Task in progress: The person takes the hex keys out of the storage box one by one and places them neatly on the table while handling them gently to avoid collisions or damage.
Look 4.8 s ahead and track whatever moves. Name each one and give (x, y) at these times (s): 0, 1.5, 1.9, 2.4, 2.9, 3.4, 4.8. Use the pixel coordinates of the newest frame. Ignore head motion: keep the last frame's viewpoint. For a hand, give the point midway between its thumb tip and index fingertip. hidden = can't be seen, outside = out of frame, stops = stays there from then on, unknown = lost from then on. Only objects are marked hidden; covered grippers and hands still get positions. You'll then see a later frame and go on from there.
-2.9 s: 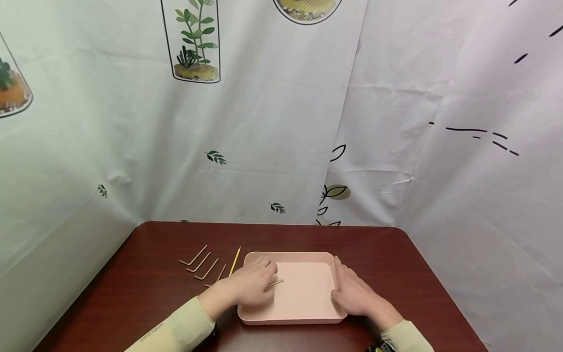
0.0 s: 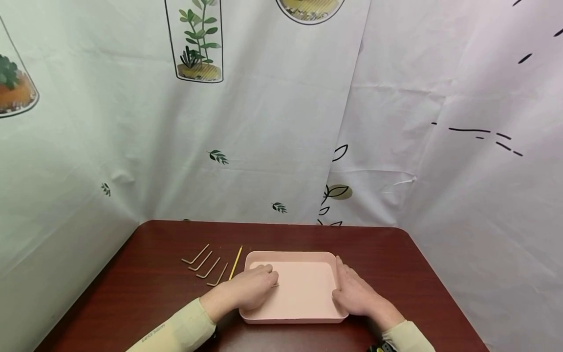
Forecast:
small metal hex key: (276, 286) (270, 270) (260, 264) (251, 259) (239, 253) (230, 251) (207, 244)
left hand: (269, 291) (255, 278) (247, 273) (237, 267) (225, 263) (216, 260) (196, 252)

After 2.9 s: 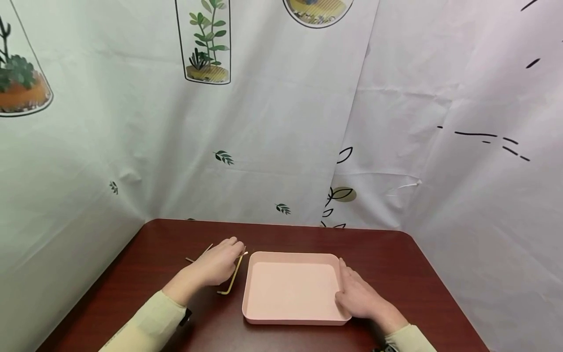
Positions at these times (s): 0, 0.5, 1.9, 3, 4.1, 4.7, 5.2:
small metal hex key: (244, 253) (234, 250) (212, 243) (205, 242) stops
left hand: (229, 262) (220, 259) (200, 251) (193, 250) stops

